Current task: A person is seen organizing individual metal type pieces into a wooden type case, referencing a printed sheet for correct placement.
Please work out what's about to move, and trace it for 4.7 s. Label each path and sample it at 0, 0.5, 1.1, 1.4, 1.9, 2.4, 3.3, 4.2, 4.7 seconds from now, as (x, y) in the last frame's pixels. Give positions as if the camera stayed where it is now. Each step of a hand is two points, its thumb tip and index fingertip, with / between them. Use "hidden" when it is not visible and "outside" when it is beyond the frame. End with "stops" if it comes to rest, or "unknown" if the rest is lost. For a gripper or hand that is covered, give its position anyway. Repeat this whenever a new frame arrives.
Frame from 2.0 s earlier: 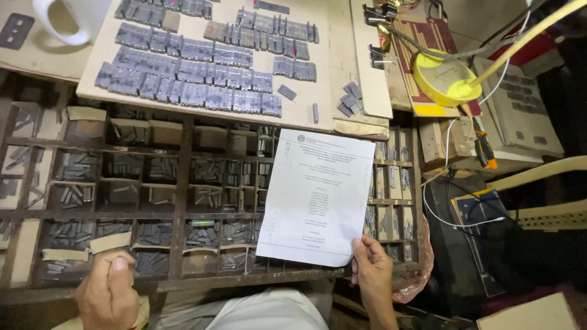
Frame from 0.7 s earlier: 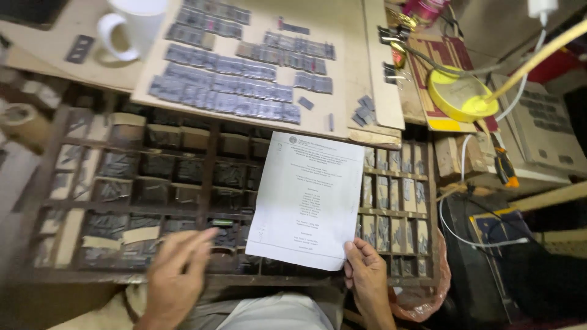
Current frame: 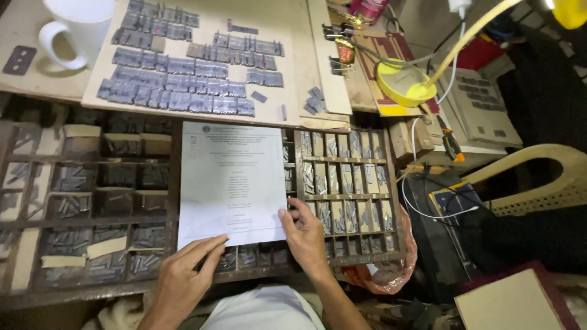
left hand: (222, 249)/(227, 237) (248, 252)/(250, 226) (260, 264)/(263, 247) (256, 259)/(260, 248) (286, 243)/(285, 230) (278, 264)/(281, 226) (265, 240)/(268, 222) (308, 263)/(302, 218) (226, 199)/(211, 161)
right hand: (282, 213)/(287, 198) (267, 248)/(265, 235) (320, 215)/(317, 208) (313, 210)/(312, 209) (288, 235)/(283, 231) (319, 204)/(314, 195) (354, 148)/(351, 150) (308, 220)/(301, 229) (306, 202)/(298, 194)

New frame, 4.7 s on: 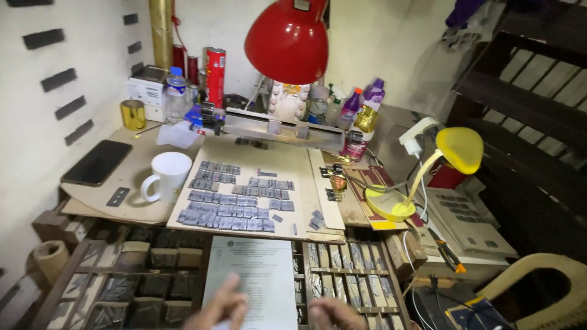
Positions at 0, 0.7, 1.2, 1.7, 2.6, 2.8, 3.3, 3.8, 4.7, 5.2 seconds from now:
wooden type case with cardboard dividers: (225, 293) (225, 293) (225, 293) (225, 293) (225, 293) (225, 293) (225, 293) (225, 293) (225, 321) (225, 314)
beige board with rows of metal type: (248, 185) (248, 185) (242, 199) (244, 196) (250, 206) (249, 211) (246, 210) (248, 202) stops
small metal type piece: hidden (204, 257) (207, 271) (208, 268) hidden hidden (209, 304) (223, 291) hidden hidden
left hand: (245, 308)/(236, 274) (205, 264)/(161, 218) (210, 278)/(159, 230) (210, 275)/(162, 227) (226, 285)/(220, 246) (224, 298)/(219, 256) (211, 310)/(146, 261) (225, 298)/(151, 246) unknown
right hand: (312, 311)/(305, 304) (302, 250)/(305, 236) (306, 256)/(313, 246) (304, 255)/(309, 244) (337, 230)/(326, 240) (340, 240)/(328, 242) (301, 278)/(308, 256) (301, 264)/(313, 248) outside unknown

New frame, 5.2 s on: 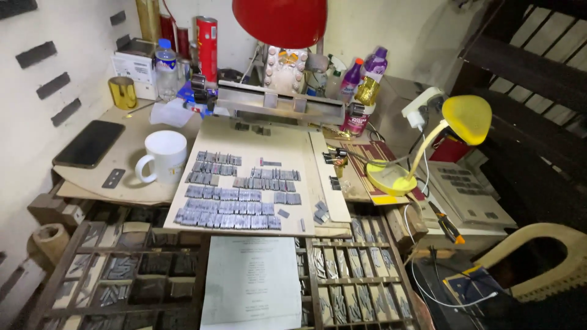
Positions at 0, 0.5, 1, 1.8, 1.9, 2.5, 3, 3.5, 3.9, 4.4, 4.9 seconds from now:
wooden type case with cardboard dividers: (233, 278) (232, 269) (230, 251) (240, 255) (240, 255) (236, 257) (234, 257) (238, 259) (240, 260) (236, 259) (227, 257)
handful of flat metal spacers: hidden hidden hidden hidden hidden hidden hidden hidden hidden outside (321, 301)

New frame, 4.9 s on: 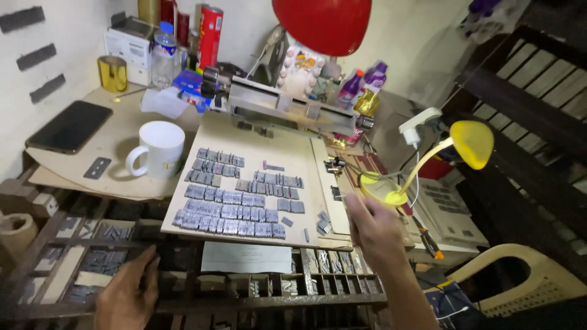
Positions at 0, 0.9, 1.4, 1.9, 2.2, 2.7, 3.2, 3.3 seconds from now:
handful of flat metal spacers: (308, 314) (318, 203) (318, 204) (319, 199) (326, 203) stops
left hand: (155, 266)/(153, 247) (153, 266)/(154, 254) (157, 264)/(154, 251) (157, 264)/(154, 250) (144, 272)/(133, 259) outside/(100, 308) outside/(92, 304) outside/(89, 317)
right hand: (345, 201)/(355, 228) (316, 175)/(313, 176) (314, 191)/(311, 182) (314, 194)/(311, 183) (350, 193)/(347, 182) outside (351, 294)/(344, 307) (342, 290)/(342, 297)

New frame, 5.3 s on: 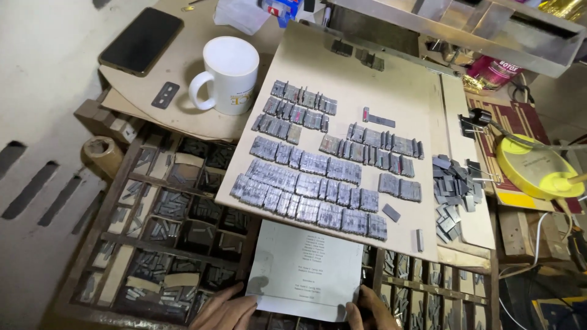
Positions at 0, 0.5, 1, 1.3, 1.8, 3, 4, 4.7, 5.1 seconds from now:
printed paper sheet: (305, 269) (318, 284) (328, 297) (334, 304) stops
left hand: (254, 306)/(259, 298) (244, 309)/(247, 296) (242, 307)/(251, 294) stops

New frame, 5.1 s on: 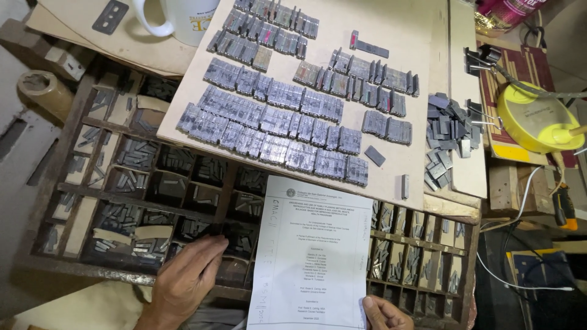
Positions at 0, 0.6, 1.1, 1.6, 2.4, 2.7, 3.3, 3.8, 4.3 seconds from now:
right hand: (364, 298)/(361, 301) (364, 298)/(361, 299) (365, 297)/(362, 299) (366, 298)/(362, 297) (363, 304)/(354, 304) (362, 305)/(353, 306) (362, 306)/(354, 319) (362, 306)/(353, 310) (359, 310)/(352, 305)

